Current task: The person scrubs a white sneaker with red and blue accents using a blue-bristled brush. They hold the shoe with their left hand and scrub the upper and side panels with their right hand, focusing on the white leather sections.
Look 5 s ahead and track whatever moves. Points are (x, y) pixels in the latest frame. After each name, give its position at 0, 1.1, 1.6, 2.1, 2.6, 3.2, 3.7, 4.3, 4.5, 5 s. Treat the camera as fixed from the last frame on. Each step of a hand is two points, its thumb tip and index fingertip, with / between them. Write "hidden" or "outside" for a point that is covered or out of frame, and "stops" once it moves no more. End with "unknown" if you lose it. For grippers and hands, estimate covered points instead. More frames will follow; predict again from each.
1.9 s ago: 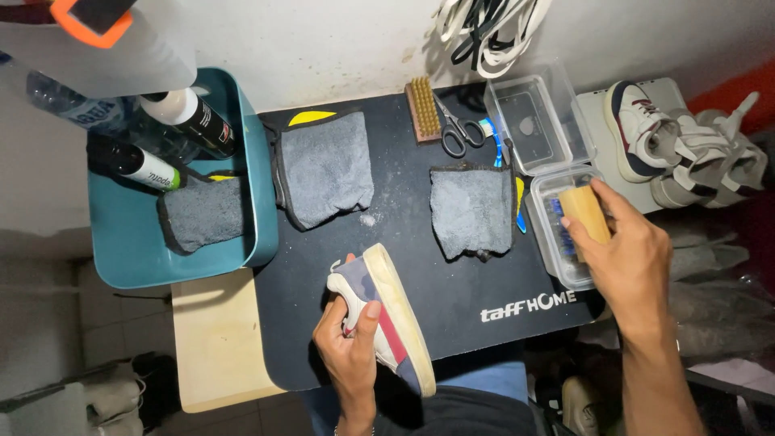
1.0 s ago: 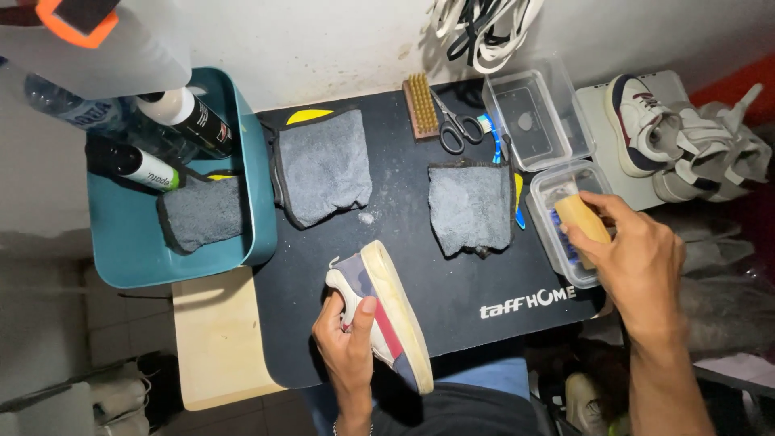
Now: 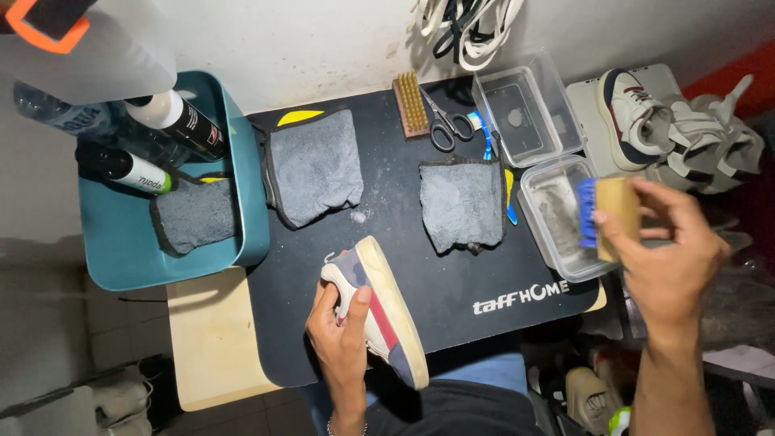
white sneaker with red and blue accents: (379, 312) (369, 273) (367, 274) (359, 282) (362, 287) (362, 289) (361, 293) (370, 293) stops
wooden brush with blue bristles: (609, 218) (632, 215) (595, 207) (463, 250) (409, 276) (434, 237) (422, 267) (422, 284) (436, 249) (441, 234)
left hand: (364, 287)/(361, 285) (397, 234)/(352, 239) (396, 234)/(359, 246) (393, 245)/(352, 249) (391, 243)/(367, 259) (386, 249)/(370, 262) (386, 250)/(370, 263) (396, 250)/(376, 259) (391, 251)/(378, 261) (396, 254)/(381, 259)
right hand: (599, 214)/(639, 178) (631, 208)/(649, 212) (598, 194)/(631, 163) (489, 268)/(480, 236) (390, 318)/(394, 293) (414, 286)/(426, 265) (411, 310)/(422, 287) (411, 322)/(417, 309) (418, 304)/(428, 283) (431, 267)/(440, 246)

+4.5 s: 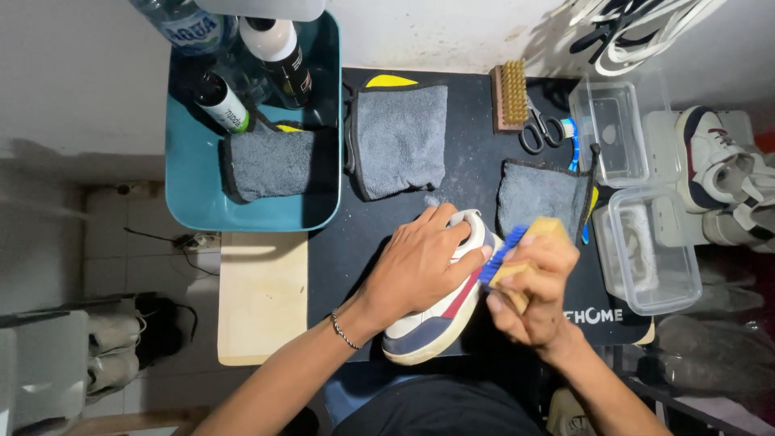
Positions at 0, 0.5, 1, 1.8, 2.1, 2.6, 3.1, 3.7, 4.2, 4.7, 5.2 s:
white sneaker with red and blue accents: (443, 292) (446, 294) (443, 292) (445, 292) (444, 292) (451, 301) (452, 309) (455, 311) (463, 311) (467, 314) (472, 311)
wooden brush with blue bristles: (521, 258) (529, 243) (517, 271) (510, 293) (524, 248) (540, 254) (547, 285) (552, 275) (560, 275) (555, 266) (587, 284)
left hand: (487, 252)/(457, 257) (493, 257)/(461, 256) (485, 249)/(451, 256) (485, 252)/(455, 256) (485, 255)/(457, 258) (492, 270)/(470, 265) (496, 288)/(477, 275) (502, 299)/(483, 278) (496, 299)/(477, 281) (498, 300)/(482, 279) (498, 301)/(489, 279)
right hand: (488, 309)/(506, 291) (511, 275)/(525, 255) (505, 303)/(519, 285) (482, 334)/(507, 318) (513, 286)/(524, 262) (540, 278)/(547, 263) (546, 316)/(551, 295) (544, 315)/(544, 288) (593, 297)/(582, 279) (582, 278)/(576, 266) (614, 293)/(604, 278)

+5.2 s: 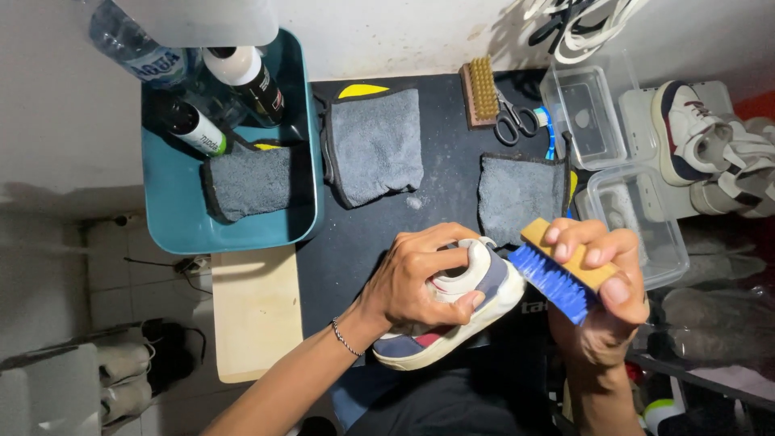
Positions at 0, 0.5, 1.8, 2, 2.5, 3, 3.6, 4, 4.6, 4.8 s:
white sneaker with red and blue accents: (454, 308) (452, 304) (458, 311) (461, 316) (457, 308) (474, 318) (469, 304) (465, 298) (456, 289) (454, 289)
wooden brush with blue bristles: (561, 269) (549, 259) (536, 304) (530, 249) (546, 273) (527, 255) (560, 284) (531, 294) (522, 267) (516, 277)
left hand: (478, 295)/(468, 274) (481, 295)/(468, 275) (492, 297)/(473, 278) (488, 310)/(475, 285) (490, 297)/(467, 278) (493, 315)/(474, 295) (496, 285)/(480, 267) (493, 268)/(473, 255) (493, 253)/(471, 248) (492, 253)/(470, 247)
right hand: (586, 276)/(577, 261) (559, 299)/(560, 280) (534, 354)/(536, 332) (553, 260)/(549, 248) (534, 317)/(533, 304) (569, 244)/(548, 240) (522, 333)/(539, 323) (498, 334)/(513, 324) (493, 322)/(509, 299) (495, 323)/(514, 300)

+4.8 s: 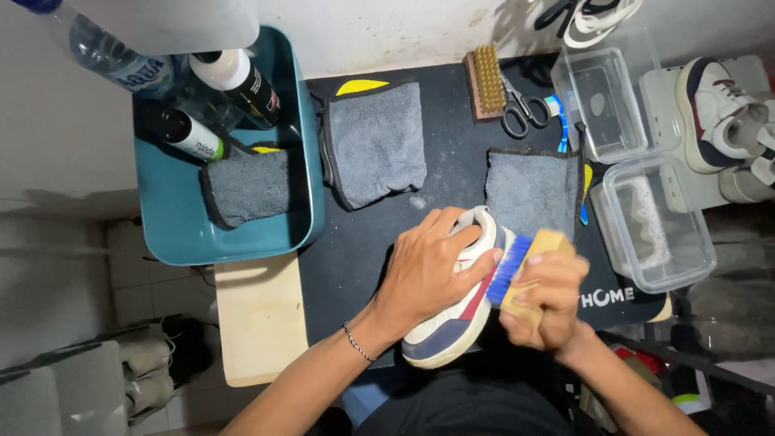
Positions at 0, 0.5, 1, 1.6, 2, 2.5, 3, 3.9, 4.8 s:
white sneaker with red and blue accents: (458, 291) (459, 293) (457, 289) (437, 242) (423, 231) (415, 231) (410, 232) (422, 235) (461, 256)
wooden brush with blue bristles: (524, 276) (518, 292) (579, 245) (543, 138) (535, 146) (532, 147) (526, 151) (518, 148) (507, 182)
left hand: (497, 253)/(475, 246) (499, 254)/(476, 246) (488, 245)/(464, 246) (447, 208)/(431, 211) (418, 195)/(436, 183) (402, 185)/(428, 183) (396, 185)/(430, 185) (433, 201)/(441, 190) (485, 237)/(457, 230)
right hand: (503, 324)/(522, 300) (500, 326)/(516, 308) (588, 261)/(595, 238) (598, 128)/(553, 111) (594, 116)/(526, 130) (586, 117)/(520, 130) (580, 119)/(514, 135) (571, 113)/(504, 125) (541, 162)/(479, 158)

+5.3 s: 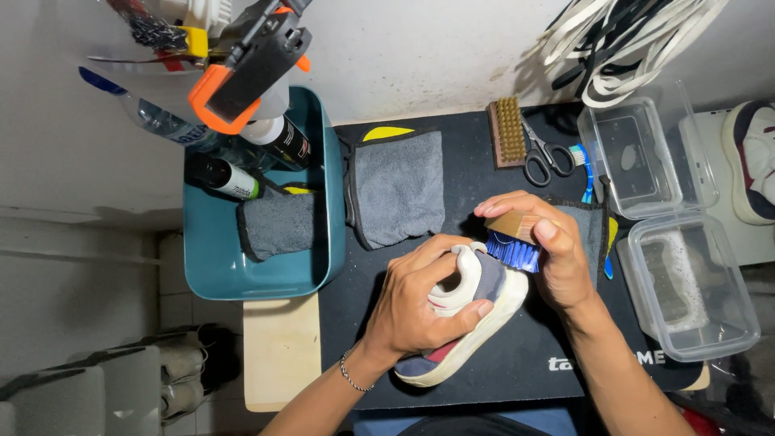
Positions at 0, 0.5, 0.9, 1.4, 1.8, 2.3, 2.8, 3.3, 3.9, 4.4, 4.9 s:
white sneaker with red and blue accents: (465, 315) (465, 313) (471, 329) (475, 331) (469, 330) (462, 321) (457, 315) (437, 295) stops
wooden brush with blue bristles: (513, 239) (540, 259) (536, 261) (535, 249) (529, 252) (544, 292) (547, 242) (483, 255) (491, 268) (501, 241) (501, 244)
left hand: (492, 303)/(466, 286) (495, 299)/(475, 282) (505, 316)/(483, 296) (497, 326)/(479, 298) (491, 320)/(476, 289) (497, 292)/(479, 283) (486, 282)/(468, 275) (457, 242)/(445, 251) stops
right hand: (544, 224)/(489, 213) (568, 278)/(512, 236) (548, 282)/(510, 245) (539, 248)/(507, 233) (543, 247)/(504, 235) (531, 340)/(509, 277) (564, 245)/(530, 210) (459, 274)/(467, 232) (472, 295)/(493, 248) (482, 260)/(504, 217) (483, 262)/(506, 220)

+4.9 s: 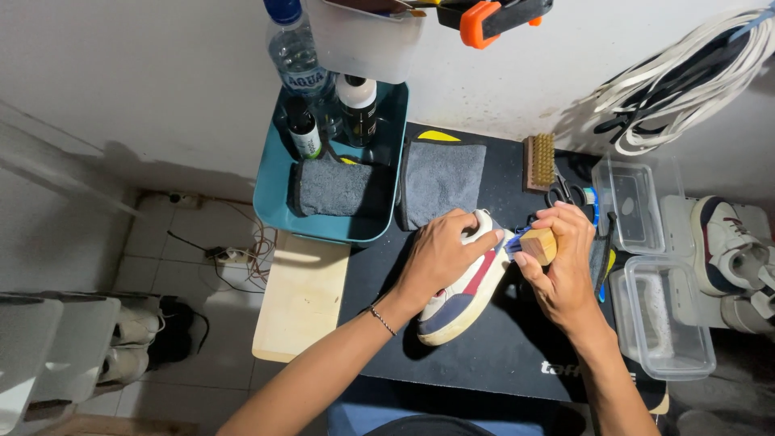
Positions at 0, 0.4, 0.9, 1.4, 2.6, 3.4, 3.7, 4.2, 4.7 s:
white sneaker with red and blue accents: (466, 280) (465, 279) (466, 281) (474, 288) (476, 300) (473, 297) (469, 289) stops
wooden brush with blue bristles: (533, 245) (533, 245) (535, 247) (584, 246) (563, 271) (538, 288) (535, 262) (525, 286) (524, 280)
left hand: (501, 236)/(474, 246) (502, 235)/(474, 246) (502, 236)/(475, 244) (506, 250)/(486, 254) (513, 271)/(493, 267) (510, 267)/(490, 265) (505, 251)/(483, 259) (503, 250)/(482, 260) (499, 246)/(483, 255)
right hand: (516, 256)/(539, 227) (516, 256)/(539, 227) (517, 258)/(540, 229) (610, 261)/(588, 230) (529, 297)/(555, 266) (511, 321)/(526, 281) (504, 287)/(523, 258) (506, 317)/(533, 279) (507, 331)/(525, 292)

